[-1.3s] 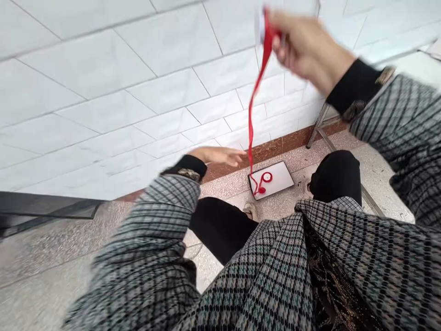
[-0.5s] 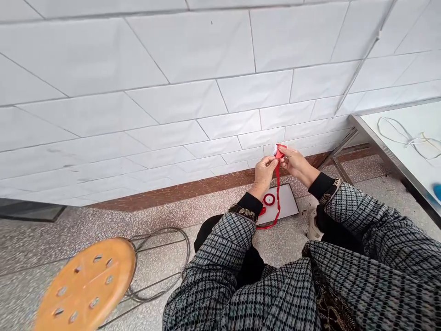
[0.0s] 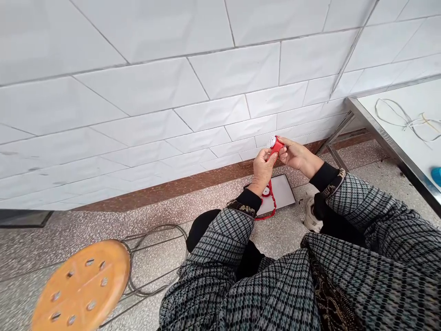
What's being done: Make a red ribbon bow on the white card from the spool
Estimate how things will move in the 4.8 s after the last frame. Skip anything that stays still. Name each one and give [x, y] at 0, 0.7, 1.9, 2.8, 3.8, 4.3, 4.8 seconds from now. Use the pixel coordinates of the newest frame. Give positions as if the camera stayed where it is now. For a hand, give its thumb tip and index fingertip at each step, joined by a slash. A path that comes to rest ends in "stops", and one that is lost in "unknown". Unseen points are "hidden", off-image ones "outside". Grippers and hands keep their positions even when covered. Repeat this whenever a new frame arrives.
white spool wound with red ribbon: [276, 144] [275, 152] [272, 150] [272, 152] [271, 152] [273, 155] [277, 153]
left hand: [278, 151]/[273, 154] [284, 160]/[274, 145] [278, 155]/[269, 146] [278, 156]/[270, 150] [276, 155]/[271, 156] [282, 163]/[275, 150] [280, 162]/[277, 150]
right hand: [275, 139]/[277, 139] [276, 147]/[279, 149] [275, 143]/[277, 147] [276, 145]/[275, 148] [269, 149]/[272, 157] [277, 151]/[274, 151] [281, 149]/[275, 146]

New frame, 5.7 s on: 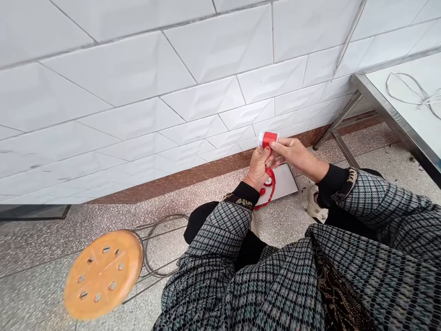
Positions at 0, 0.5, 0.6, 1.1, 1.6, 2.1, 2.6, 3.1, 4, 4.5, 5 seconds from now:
white spool wound with red ribbon: [269, 140] [273, 143] [274, 144] [274, 142] [276, 145] [273, 143] [269, 144] [275, 144] stops
left hand: [270, 142]/[268, 155] [279, 149]/[274, 141] [280, 151]/[275, 142] [278, 147]/[274, 144] [279, 151]/[274, 137] [280, 150]/[274, 142] [275, 148]/[271, 151] [277, 150]/[276, 149] [280, 153]/[277, 147] [278, 149]/[274, 154] [279, 151]/[276, 145]
right hand: [264, 143]/[269, 150] [277, 138]/[276, 138] [278, 140]/[276, 140] [272, 136]/[274, 142] [277, 139]/[278, 141] [273, 138]/[275, 140] [270, 139]/[272, 144] [276, 141]/[275, 141] [277, 139]/[277, 141] [275, 141]/[274, 146] [279, 141]/[277, 141]

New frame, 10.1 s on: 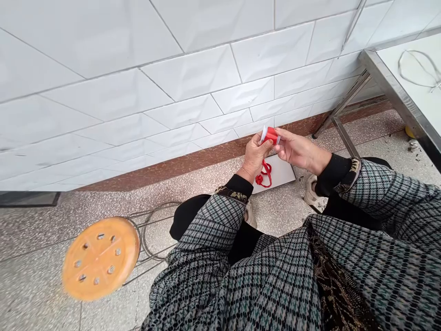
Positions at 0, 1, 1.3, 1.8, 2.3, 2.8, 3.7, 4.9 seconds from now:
white spool wound with red ribbon: [271, 136] [273, 133] [273, 136] [273, 135] [274, 138] [274, 135] [270, 135] [273, 126]
loose red ribbon strand: [268, 177] [270, 176] [265, 176] [268, 174] [263, 175] [266, 175] [261, 173] [266, 168]

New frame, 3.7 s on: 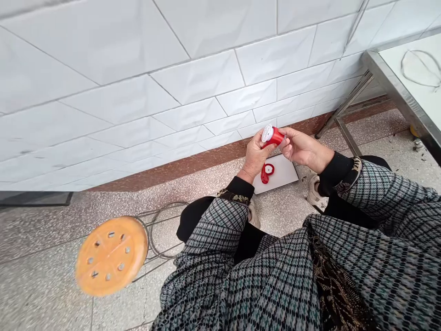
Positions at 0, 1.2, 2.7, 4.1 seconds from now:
white spool wound with red ribbon: [273, 136] [276, 128] [274, 131] [274, 136]
left hand: [279, 143]/[270, 129] [282, 133]/[275, 129] [278, 136]/[274, 130] [281, 147]/[275, 129]

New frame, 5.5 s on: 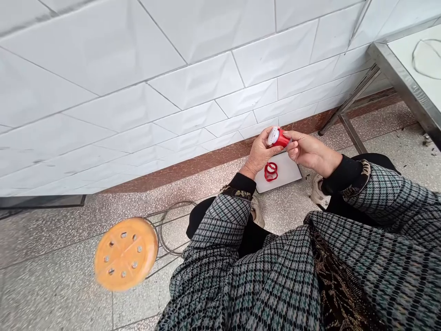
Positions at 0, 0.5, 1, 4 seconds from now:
white spool wound with red ribbon: [279, 137] [278, 134] [277, 134] [195, 145]
loose red ribbon strand: [268, 171] [270, 170] [270, 168] [244, 170]
left hand: [286, 148]/[278, 129] [284, 140]/[278, 130] [284, 143]/[273, 127] [200, 146]/[191, 166]
right hand: [279, 132]/[282, 131] [278, 132]/[281, 132] [276, 128]/[275, 129] [280, 182]/[283, 182]

